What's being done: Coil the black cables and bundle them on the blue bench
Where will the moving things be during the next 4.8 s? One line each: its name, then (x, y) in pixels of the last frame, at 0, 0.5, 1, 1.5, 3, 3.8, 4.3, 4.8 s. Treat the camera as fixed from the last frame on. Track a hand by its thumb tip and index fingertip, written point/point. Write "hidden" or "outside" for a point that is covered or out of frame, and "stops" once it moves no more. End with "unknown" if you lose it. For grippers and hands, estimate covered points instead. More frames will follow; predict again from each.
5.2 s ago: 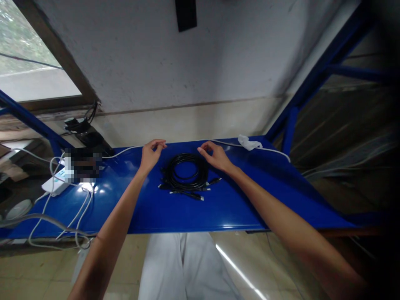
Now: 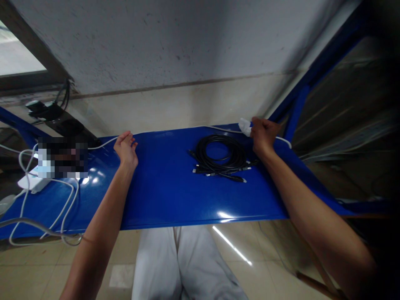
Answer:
coiled black cable: hidden hidden hidden hidden (243, 155) (267, 124) (258, 114) (175, 135)
left hand: (132, 132)/(129, 133) (132, 132)/(129, 133) (132, 131)/(130, 133) (130, 134)/(127, 133) (133, 132)/(132, 133) (134, 132)/(132, 133) (184, 149)/(183, 136) (167, 158)/(168, 152)

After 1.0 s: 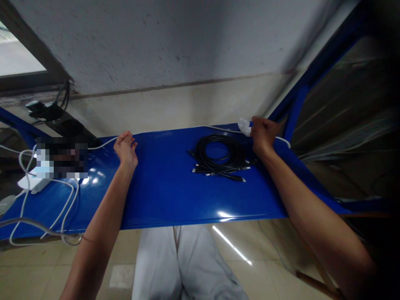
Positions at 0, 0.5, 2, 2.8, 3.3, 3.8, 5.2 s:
coiled black cable: hidden hidden (241, 154) (265, 124) (256, 113) (173, 135) (157, 165)
left hand: (132, 131)/(129, 133) (129, 134)/(127, 133) (133, 132)/(131, 133) (133, 132)/(132, 133) (183, 149)/(182, 135) (167, 158)/(167, 152) (154, 147)/(155, 144)
right hand: (255, 113)/(254, 128) (209, 169)/(214, 154) (247, 160)/(251, 164) (285, 135)/(292, 134) (304, 114)/(312, 120) (161, 150)/(171, 147) (245, 185)/(252, 182)

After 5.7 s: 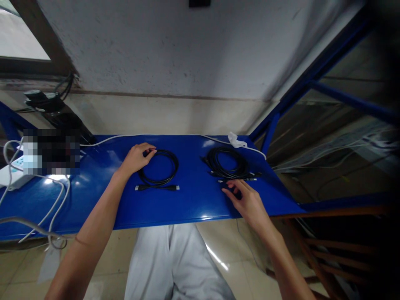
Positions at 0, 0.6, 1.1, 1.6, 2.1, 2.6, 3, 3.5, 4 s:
coiled black cable: hidden hidden hidden hidden (229, 166) (238, 151) (171, 140) (156, 160) (159, 162)
left hand: (157, 151)/(158, 149) (154, 148)/(155, 147) (146, 142)/(148, 142) (142, 142)/(143, 139) (143, 142)/(144, 140) (143, 142)/(144, 139) (140, 134)/(146, 136) (141, 132)/(151, 140) (160, 151)/(156, 143)
right hand: (226, 188)/(227, 184) (187, 148)/(185, 144) (189, 148)/(184, 144) (212, 157)/(209, 152) (235, 179)/(232, 175) (248, 166)/(244, 159) (179, 163)/(172, 161) (161, 179)/(161, 177) (162, 175)/(161, 178)

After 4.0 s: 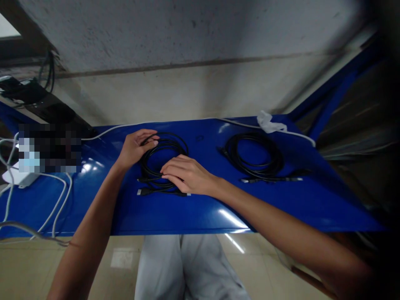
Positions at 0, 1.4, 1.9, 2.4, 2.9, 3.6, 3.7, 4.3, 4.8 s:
coiled black cable: (164, 157) (164, 163) stops
coiled black cable: hidden hidden hidden (251, 158) (255, 162) (280, 147) (287, 144) (265, 151) (263, 150)
left hand: (162, 143)/(158, 133) (163, 147)/(162, 137) (153, 136)/(154, 135) (144, 133)/(146, 131) stops
right hand: (164, 176)/(164, 178) (197, 132)/(200, 124) (195, 129)/(194, 126) (248, 180)/(247, 167) (273, 196)/(263, 180) (295, 170)/(292, 160) (302, 166)/(301, 157) (284, 168)/(278, 156) (280, 163)/(276, 146)

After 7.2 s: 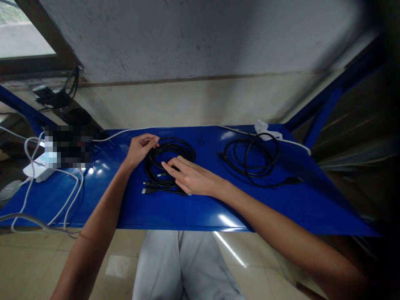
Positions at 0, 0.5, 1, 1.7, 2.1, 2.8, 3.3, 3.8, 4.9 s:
left hand: (160, 139)/(160, 139) (158, 139)/(157, 139) (161, 145)/(159, 139) (174, 156)/(175, 155) (175, 164)/(177, 160) (176, 170)/(179, 167) (173, 165)/(175, 165) (176, 170)/(177, 169) (147, 135)/(144, 138)
right hand: (174, 178)/(158, 166) (174, 172)/(164, 168) (174, 173)/(166, 174) (176, 166)/(168, 169) (180, 158)/(173, 162) (185, 151)/(179, 153) (178, 174)/(181, 170) (180, 170)/(182, 173) (185, 148)/(183, 149)

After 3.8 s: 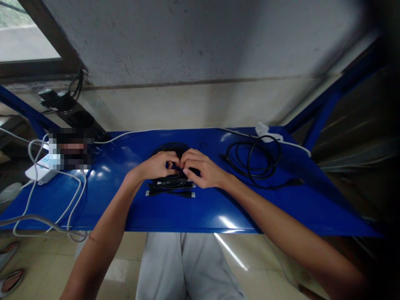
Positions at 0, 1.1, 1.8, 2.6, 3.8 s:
left hand: (179, 172)/(180, 171) (150, 137)/(148, 140) (112, 151)/(104, 145) (130, 143)/(125, 139) (152, 139)/(152, 140)
right hand: (184, 172)/(186, 175) (189, 150)/(187, 151) (198, 144)/(193, 143) (198, 144)/(192, 143) (201, 148)/(192, 147)

